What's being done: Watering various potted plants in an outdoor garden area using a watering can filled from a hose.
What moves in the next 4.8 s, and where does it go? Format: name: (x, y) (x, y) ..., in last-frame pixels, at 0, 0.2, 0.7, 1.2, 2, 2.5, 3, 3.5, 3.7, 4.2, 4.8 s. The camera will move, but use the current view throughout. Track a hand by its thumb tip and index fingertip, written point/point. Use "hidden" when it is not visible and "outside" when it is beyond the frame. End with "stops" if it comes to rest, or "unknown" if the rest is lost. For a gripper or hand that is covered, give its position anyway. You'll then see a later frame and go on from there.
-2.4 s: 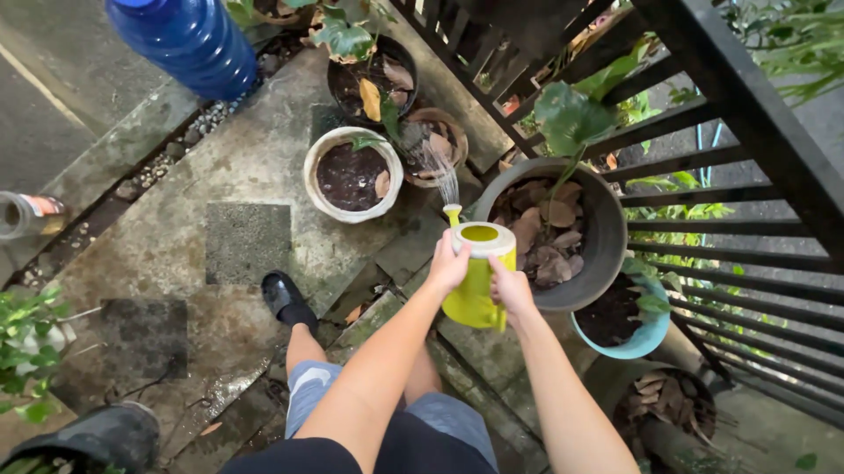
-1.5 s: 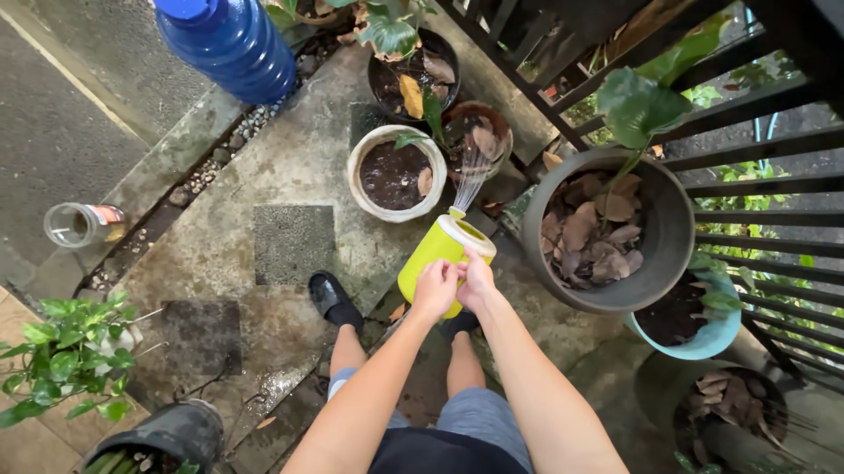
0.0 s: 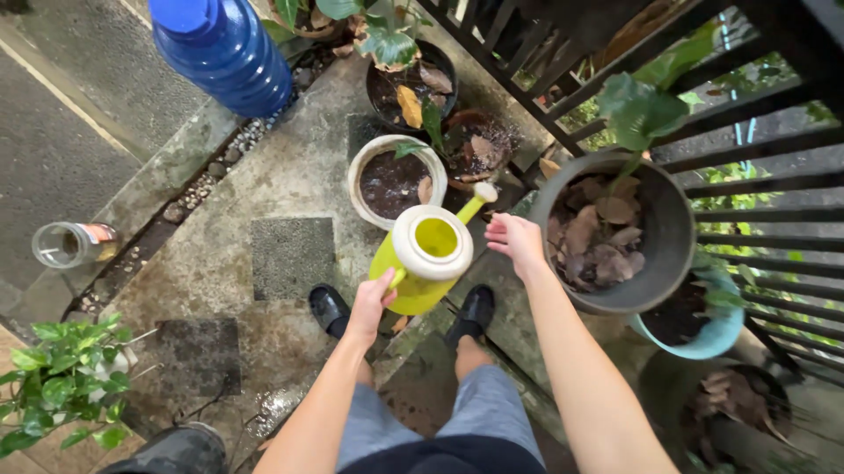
lime green watering can: (421, 261) (396, 254) (356, 239) (375, 233) (511, 262) (499, 261) (473, 254) (482, 261) (494, 265) (528, 282) (617, 299)
left hand: (389, 272)/(401, 279) (370, 272)/(367, 294) (357, 233)/(352, 243) (364, 240)/(361, 243) (577, 275)/(541, 277) (579, 285)/(534, 282) (552, 287)/(502, 280) (568, 294)/(514, 285) (579, 299)/(524, 295) (631, 329)/(579, 313) (736, 357)/(679, 335)
right hand: (498, 214)/(492, 222) (458, 195)/(453, 194) (416, 207)/(408, 206) (438, 205)/(434, 198) (558, 247)/(532, 241) (553, 252)/(533, 245) (529, 251)/(507, 241) (531, 248)/(506, 240) (541, 251)/(517, 243) (561, 264)/(541, 255) (633, 293)/(611, 280)

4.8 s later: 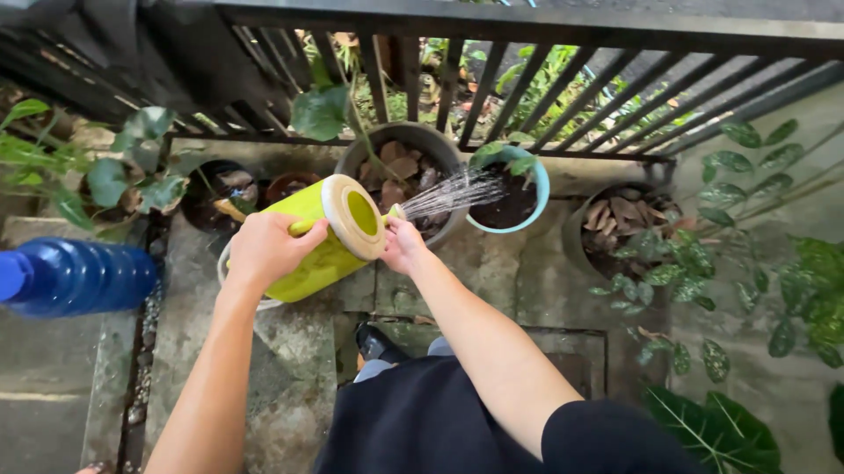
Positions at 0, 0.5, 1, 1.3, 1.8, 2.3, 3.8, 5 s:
lime green watering can: (322, 237) (361, 225) (411, 231) (452, 218) (467, 209) (483, 224) (292, 302) (255, 324)
light blue plant pot: (506, 190) (506, 190) (506, 190) (505, 186) (503, 194) (532, 211) (535, 205) (535, 205)
left hand: (326, 227)/(302, 239) (374, 212)/(352, 221) (376, 249)/(378, 257) (424, 246)/(429, 253) (444, 235)/(450, 235) (457, 244)/(457, 255) (283, 290)/(276, 306) (228, 315)/(223, 332)
right hand: (388, 215)/(371, 219) (423, 208)/(407, 210) (468, 189)/(465, 175) (522, 216)/(526, 218) (527, 223)/(526, 220) (558, 245)/(553, 240) (349, 253)/(333, 262) (310, 267)/(292, 277)

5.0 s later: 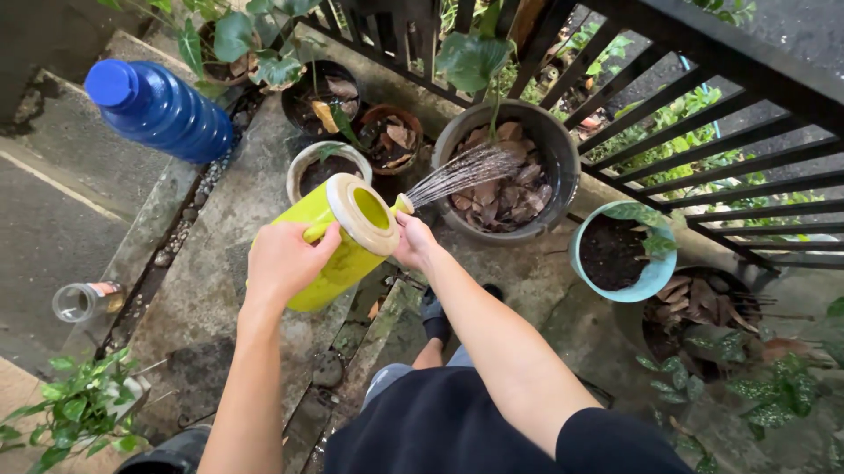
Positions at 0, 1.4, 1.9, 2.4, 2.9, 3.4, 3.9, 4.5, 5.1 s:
lime green watering can: (336, 242) (443, 244) (510, 239) (494, 236) (522, 252) (642, 257) (710, 273) (707, 247) (689, 236)
left hand: (338, 228)/(321, 240) (470, 243)/(441, 243) (560, 237)/(522, 233) (555, 233)/(513, 229) (585, 250)/(545, 246) (747, 276)/(694, 258) (837, 293)/(775, 274) (831, 267)/(771, 244) (804, 250)/(751, 229)
right hand: (396, 210)/(375, 211) (501, 258)/(482, 251) (552, 250)/(530, 240) (530, 242)/(511, 234) (555, 262)/(535, 254) (655, 282)/(639, 268) (714, 301)/(702, 283) (695, 279)/(686, 264) (673, 271)/(660, 259)

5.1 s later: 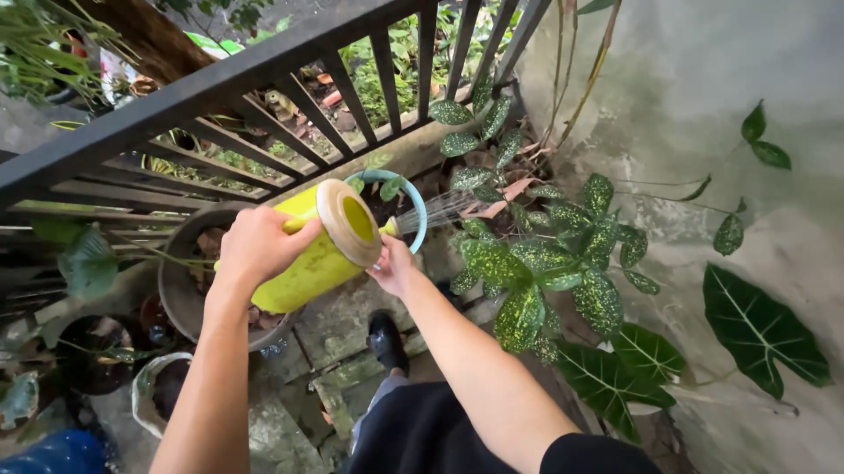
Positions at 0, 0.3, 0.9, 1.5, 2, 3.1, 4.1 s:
lime green watering can: (314, 245) (331, 209) (346, 216) (330, 198) (353, 190) (354, 188) (342, 196)
left hand: (321, 224)/(290, 240) (341, 188)/(306, 201) (366, 194)/(331, 203) (344, 179)/(309, 194) (370, 170)/(338, 185) (380, 167)/(342, 182) (355, 184)/(318, 199)
right hand: (381, 234)/(365, 236) (396, 205)/(382, 202) (403, 223)/(393, 219) (392, 193)/(375, 187) (406, 184)/(391, 176) stops

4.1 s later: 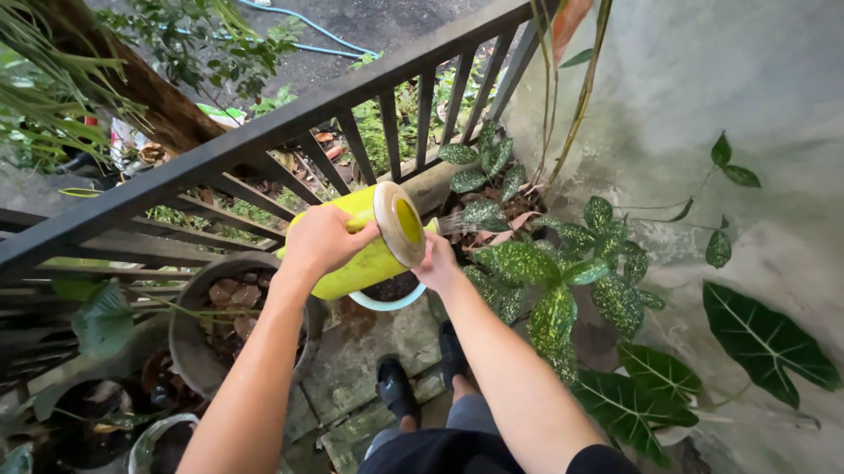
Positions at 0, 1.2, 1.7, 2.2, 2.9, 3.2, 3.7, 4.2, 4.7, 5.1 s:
lime green watering can: (360, 241) (543, 359) (612, 374) (635, 377) (651, 376) (658, 381) (652, 377) (657, 378) (648, 373) (649, 375)
left hand: (378, 227)/(343, 243) (570, 410)/(547, 398) (720, 454)/(672, 431) (758, 463)/(709, 438) (789, 473)/(741, 447) (782, 469)/(732, 440) (783, 466)/(732, 439) outside/(750, 448) outside/(746, 446) (759, 451)/(714, 424)
right hand: (419, 229)/(400, 226) (618, 349)/(613, 341) (639, 383)/(627, 366) (647, 389)/(636, 369) (655, 390)/(640, 370) (659, 390)/(648, 370) (654, 385)/(642, 366) (652, 388)/(641, 369) (642, 387)/(630, 367) (661, 396)/(644, 374)

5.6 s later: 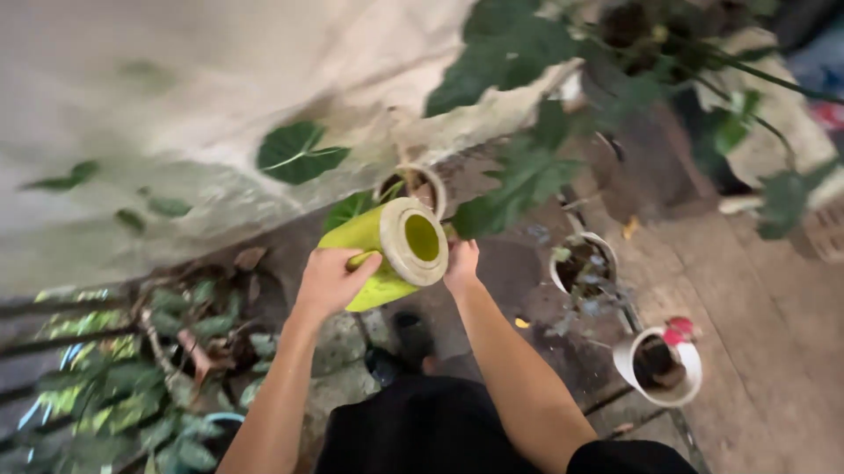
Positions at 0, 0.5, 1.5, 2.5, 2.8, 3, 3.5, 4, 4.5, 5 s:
lime green watering can: (385, 253) (472, 228) (510, 239) (531, 232) (533, 233) (518, 232) (475, 159) (555, 8) outside outside
left hand: (378, 258)/(365, 267) (526, 235)/(496, 242) (578, 249)/(545, 248) (604, 249)/(568, 247) (606, 250)/(569, 248) (560, 231)/(527, 238) (483, 139)/(459, 159) outside outside outside
right hand: (454, 228)/(454, 225) (524, 238)/(511, 226) (554, 249)/(542, 236) (567, 235)/(551, 226) (569, 233)/(551, 221) (584, 241)/(573, 207) (546, 123)/(541, 115) (604, 11)/outside (624, 4)/outside (607, 9)/(602, 8)

